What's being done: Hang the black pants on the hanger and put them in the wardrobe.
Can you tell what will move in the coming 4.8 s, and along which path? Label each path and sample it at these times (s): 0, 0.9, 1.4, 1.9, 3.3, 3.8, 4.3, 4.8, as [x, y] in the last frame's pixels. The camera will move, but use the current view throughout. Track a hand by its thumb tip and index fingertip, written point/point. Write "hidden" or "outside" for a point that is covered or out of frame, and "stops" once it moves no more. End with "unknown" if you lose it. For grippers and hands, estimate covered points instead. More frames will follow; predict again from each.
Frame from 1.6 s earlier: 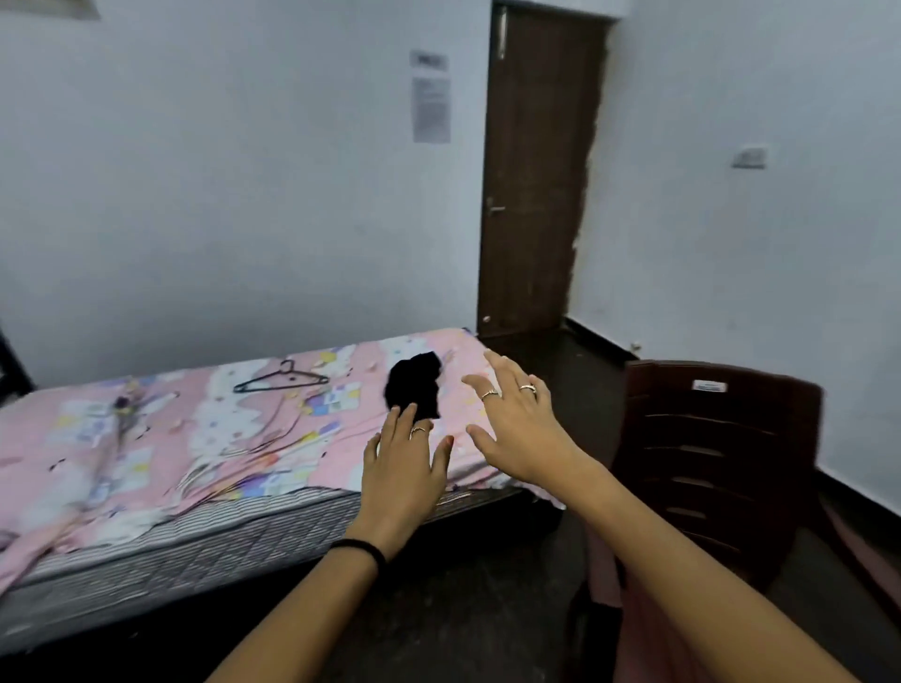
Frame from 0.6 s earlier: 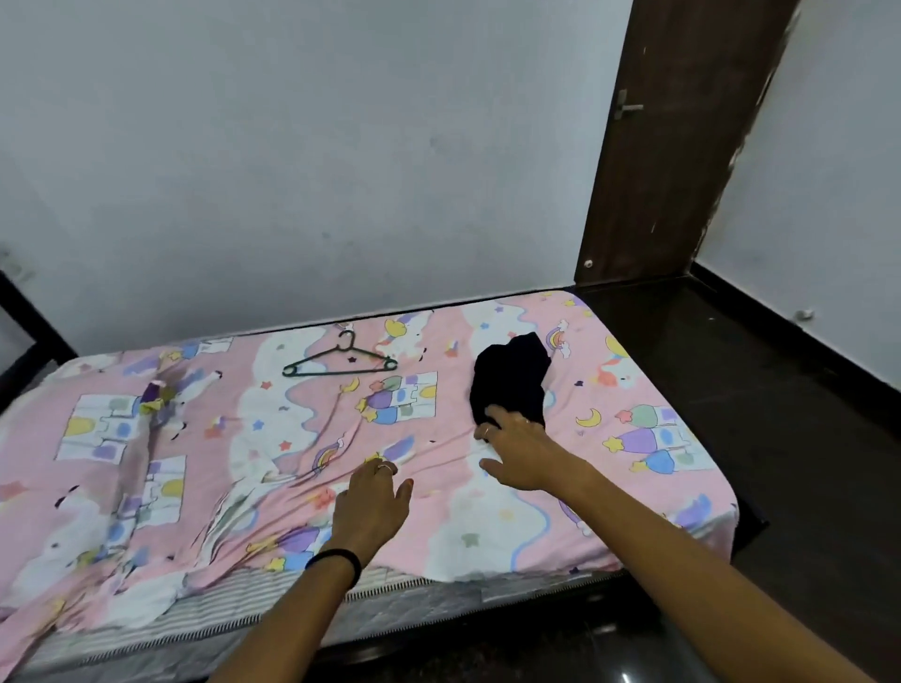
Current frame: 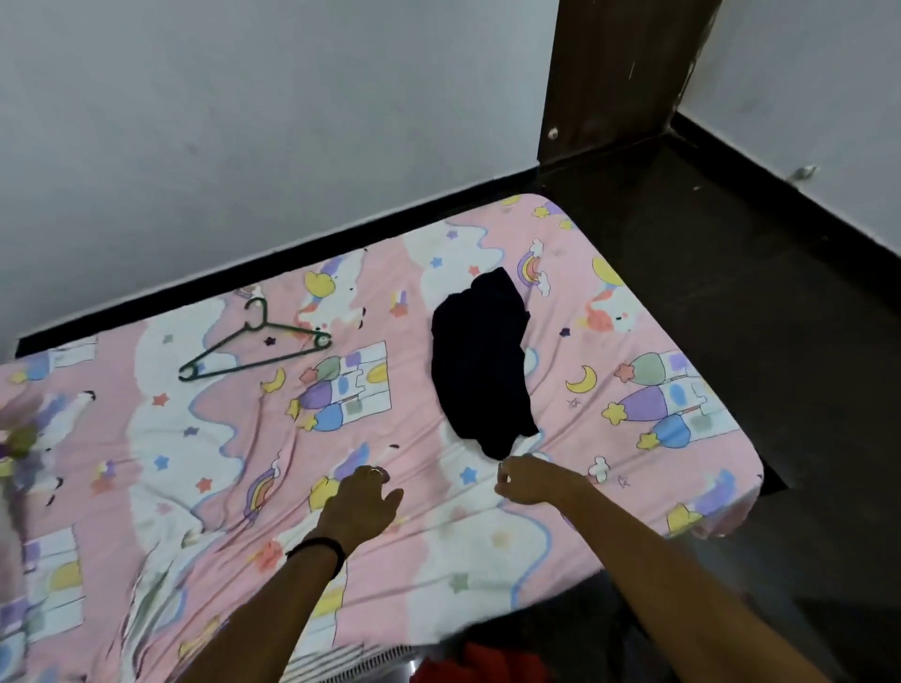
black pants: [481, 363] [482, 344] [482, 322] [474, 301] hidden [370, 303] [355, 311] [363, 343]
left hand: [399, 486]/[385, 471] [404, 427]/[395, 429] [425, 418]/[420, 422] [410, 421]/[405, 427] unknown
right hand: [497, 487]/[506, 487] [508, 434]/[515, 432] [494, 362]/[485, 368] [512, 191]/[512, 214] unknown

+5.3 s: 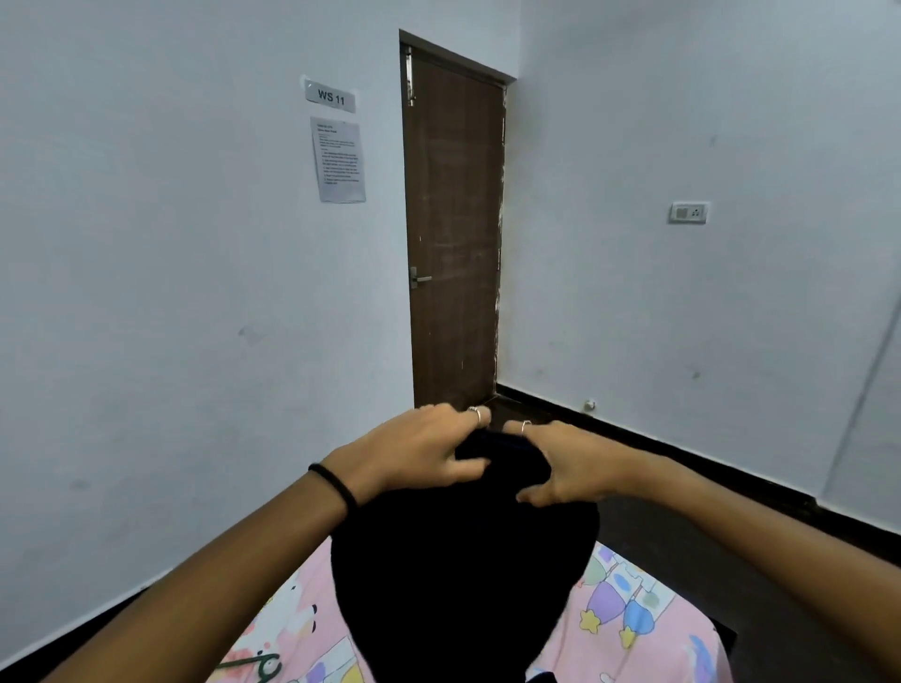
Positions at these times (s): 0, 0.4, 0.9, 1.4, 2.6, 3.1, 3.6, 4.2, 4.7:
black pants: [462, 563] [541, 564] [610, 405] [718, 352] [775, 340] [733, 336] [742, 332] [738, 320] [668, 340]
left hand: [492, 457]/[481, 432] [500, 513]/[522, 433] [562, 250]/[582, 246] [663, 100]/[736, 87] outside outside outside outside outside
right hand: [516, 499]/[496, 454] [574, 454]/[550, 437] [718, 242]/[688, 210] [876, 88]/[896, 71] outside outside outside outside outside/[808, 49]

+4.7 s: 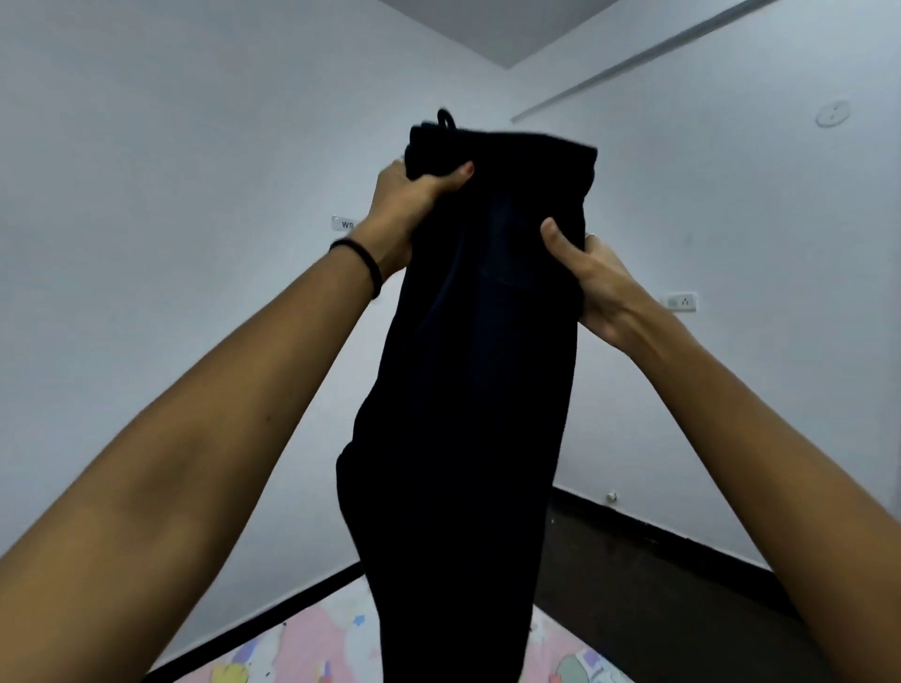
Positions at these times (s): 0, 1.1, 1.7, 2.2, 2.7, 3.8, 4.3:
black pants: [465, 415] [436, 560] [522, 650] [490, 568] [492, 608] [455, 575] [448, 542]
left hand: [472, 179]/[456, 173] [411, 335]/[398, 349] [408, 506]/[404, 578] [437, 473]/[441, 490] [435, 419]/[429, 426] [415, 376]/[402, 367] [408, 383]/[392, 357]
right hand: [537, 222]/[524, 234] [504, 433]/[466, 448] [496, 465]/[485, 475] [523, 428]/[514, 436] [537, 425]/[537, 436] [502, 399]/[500, 394] [504, 416]/[510, 416]

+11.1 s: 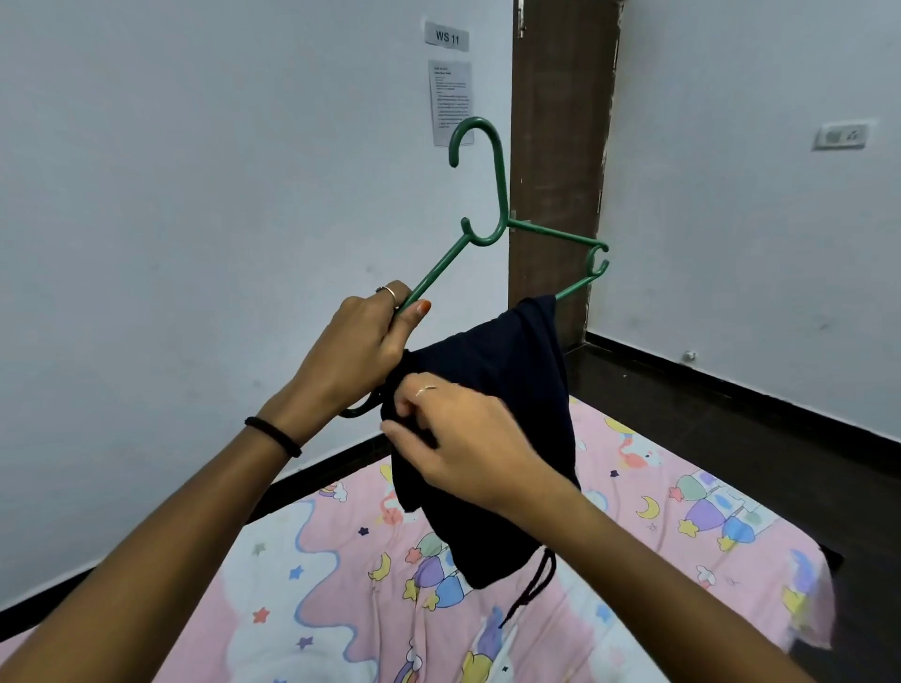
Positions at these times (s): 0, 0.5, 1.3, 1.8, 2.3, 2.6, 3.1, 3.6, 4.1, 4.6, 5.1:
black pants: [496, 415] [493, 457] [784, 436] outside hidden hidden hidden hidden hidden hidden hidden
green plastic hanger: [486, 268] [510, 277] [861, 262] outside hidden hidden hidden hidden hidden hidden hidden
left hand: [425, 298]/[397, 325] [443, 297]/[417, 320] [807, 258]/[773, 280] outside unknown
right hand: [388, 416]/[407, 410] [565, 326]/[561, 346] outside outside unknown

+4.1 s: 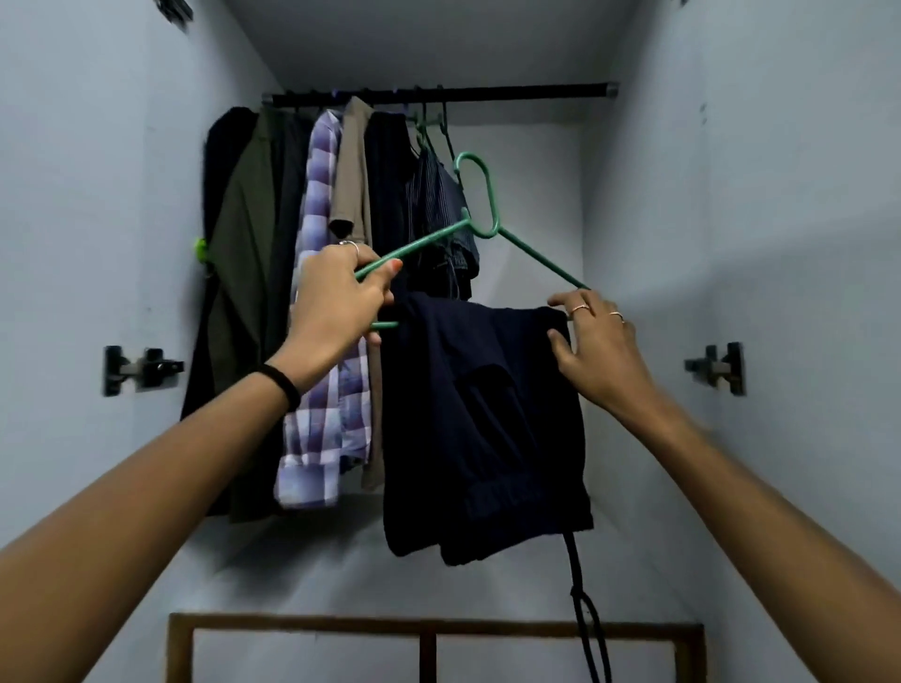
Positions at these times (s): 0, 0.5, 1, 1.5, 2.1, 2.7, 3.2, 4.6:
black pants: [486, 425] [485, 342] [480, 290] [491, 264] [482, 204] [472, 214] [474, 218] [438, 203]
green plastic hanger: [481, 253] [492, 224] [487, 196] [492, 182] [469, 109] [461, 117] [462, 123] [426, 122]
left hand: [395, 257]/[392, 276] [438, 222]/[438, 239] [455, 187]/[447, 199] [472, 169]/[468, 176] [455, 120]/[449, 111] [451, 124]/[447, 121] [444, 118]/[435, 106] [500, 313]/[488, 263]
right hand: [552, 331]/[552, 303] [522, 285]/[522, 263] [511, 251]/[506, 239] [525, 250]/[520, 239] [546, 229]/[540, 239] [532, 228]/[526, 237] [517, 239]/[515, 224] [551, 343]/[568, 279]

